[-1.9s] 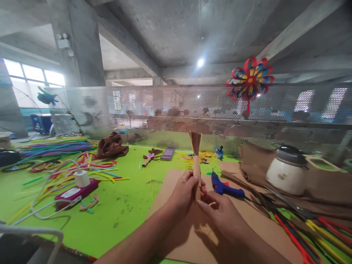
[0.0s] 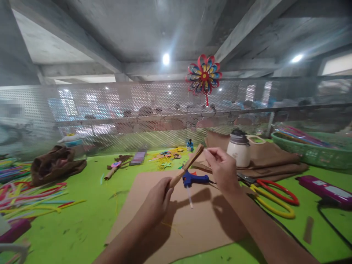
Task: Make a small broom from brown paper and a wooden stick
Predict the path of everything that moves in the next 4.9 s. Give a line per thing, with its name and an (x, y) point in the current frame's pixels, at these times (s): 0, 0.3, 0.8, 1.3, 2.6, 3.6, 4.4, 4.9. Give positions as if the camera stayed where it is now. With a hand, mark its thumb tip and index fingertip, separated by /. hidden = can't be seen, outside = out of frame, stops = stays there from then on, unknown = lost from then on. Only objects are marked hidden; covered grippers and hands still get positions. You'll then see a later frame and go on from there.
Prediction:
small brown paper broom with yellow string: (184, 169) (186, 171) (185, 169) (186, 169) (188, 171) (181, 177) (178, 176) (178, 178)
left hand: (173, 189)/(175, 186) (173, 191)/(176, 191) (171, 196)/(174, 191) (171, 199)/(175, 192) (168, 188)/(169, 191) (169, 193)/(170, 195) (171, 193)/(168, 199) (168, 195)/(167, 202)
right hand: (207, 151)/(205, 153) (202, 153)/(205, 157) (203, 155)/(206, 158) (209, 154)/(213, 158) (211, 152)/(212, 156) (209, 150)/(208, 153) (200, 153)/(197, 152) (198, 159)/(195, 154)

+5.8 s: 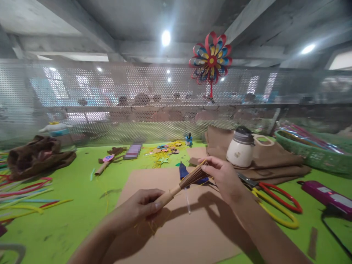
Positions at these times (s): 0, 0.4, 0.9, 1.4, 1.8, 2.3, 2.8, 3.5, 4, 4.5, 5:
small brown paper broom with yellow string: (178, 188) (178, 188) (177, 190) (177, 191) (176, 190) (175, 191) (174, 191) (175, 192) (174, 194) (169, 187) (167, 186)
left hand: (166, 204)/(170, 207) (167, 204)/(170, 208) (165, 205)/(165, 213) (166, 204)/(163, 213) (165, 204)/(162, 213) (163, 207)/(163, 209) (183, 199)/(183, 186) (179, 193)/(179, 202) (173, 200)/(178, 202) unknown
right hand: (202, 167)/(199, 164) (201, 169)/(200, 165) (200, 170)/(199, 165) (201, 171)/(196, 168) (200, 172)/(197, 168) (196, 175)/(195, 173) (191, 178)/(189, 176) (181, 189)/(178, 184) (180, 188)/(178, 182) (187, 183)/(188, 187) (195, 185)/(190, 182)

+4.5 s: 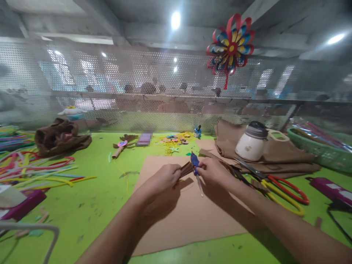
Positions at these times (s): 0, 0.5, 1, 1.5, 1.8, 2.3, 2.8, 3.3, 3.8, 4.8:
small brown paper broom with yellow string: (182, 172) (181, 171) (192, 178) (194, 178) (194, 179) (196, 181) (197, 182) (195, 182) (186, 167) (170, 158)
right hand: (200, 169)/(200, 172) (206, 171)/(201, 169) (211, 163)/(204, 160) (211, 163)/(210, 170) (210, 166)/(209, 172) (210, 168)/(211, 174) (211, 167)/(212, 173) (210, 165)/(212, 172) (199, 174)/(194, 174) (173, 188)/(176, 196)

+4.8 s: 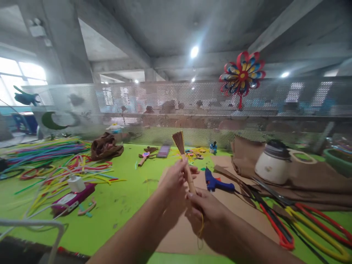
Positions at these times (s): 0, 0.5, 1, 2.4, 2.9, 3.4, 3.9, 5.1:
left hand: (187, 159)/(191, 163) (188, 171)/(188, 171) (185, 171)/(185, 172) (188, 173)/(196, 172) (190, 175)/(194, 178) (191, 175)/(193, 179) (191, 176)/(196, 178) (187, 178)/(193, 172)
right hand: (187, 193)/(190, 202) (185, 201)/(182, 211) outside (187, 199)/(184, 206) (186, 200)/(186, 209) (185, 203)/(186, 215) (185, 202)/(185, 213) (193, 199)/(196, 215)

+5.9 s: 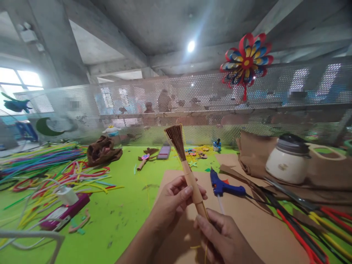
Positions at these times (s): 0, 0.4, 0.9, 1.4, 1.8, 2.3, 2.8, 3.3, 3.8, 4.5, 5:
small brown paper broom with yellow string: (190, 178) (188, 175) (189, 176) (188, 177) (189, 176) (189, 176) (191, 177) (189, 176) (190, 178) (182, 177) (185, 177)
left hand: (193, 189)/(196, 183) (194, 189)/(194, 182) (197, 189)/(197, 181) (199, 189)/(194, 186) (194, 186)/(198, 178) (194, 183)/(194, 182) (199, 189)/(199, 186) (198, 187)/(197, 185) (199, 188)/(198, 186) (185, 176)/(192, 176) (183, 177)/(193, 176)
right hand: (198, 215)/(198, 232) (198, 216)/(197, 231) (196, 215)/(197, 232) (195, 217)/(202, 235) (196, 213)/(201, 232) (195, 218)/(202, 228) (195, 221)/(206, 231) (197, 222)/(207, 231) (192, 220)/(204, 231) (198, 216)/(205, 231) (193, 221)/(201, 237)

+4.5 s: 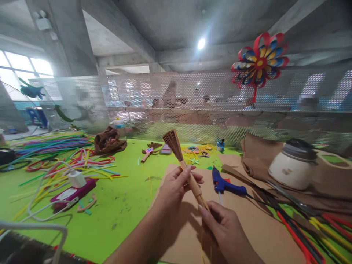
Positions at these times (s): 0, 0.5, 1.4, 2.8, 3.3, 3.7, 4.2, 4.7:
small brown paper broom with yellow string: (186, 170) (190, 171) (192, 179) (196, 180) (197, 175) stops
left hand: (190, 169)/(196, 170) (188, 169)/(197, 170) (191, 174)/(194, 172) (199, 179)/(202, 180) (202, 183)/(203, 180) (204, 183)/(200, 182) stops
right hand: (199, 207)/(205, 223) (195, 211)/(201, 227) (195, 214)/(205, 222) (198, 211)/(193, 223) (197, 209)/(204, 226) (196, 207)/(203, 225) (199, 208)/(198, 219) (200, 213)/(197, 223)

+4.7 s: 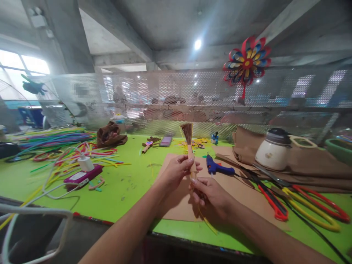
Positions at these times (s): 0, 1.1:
left hand: (195, 160)/(195, 161) (189, 155)/(193, 159)

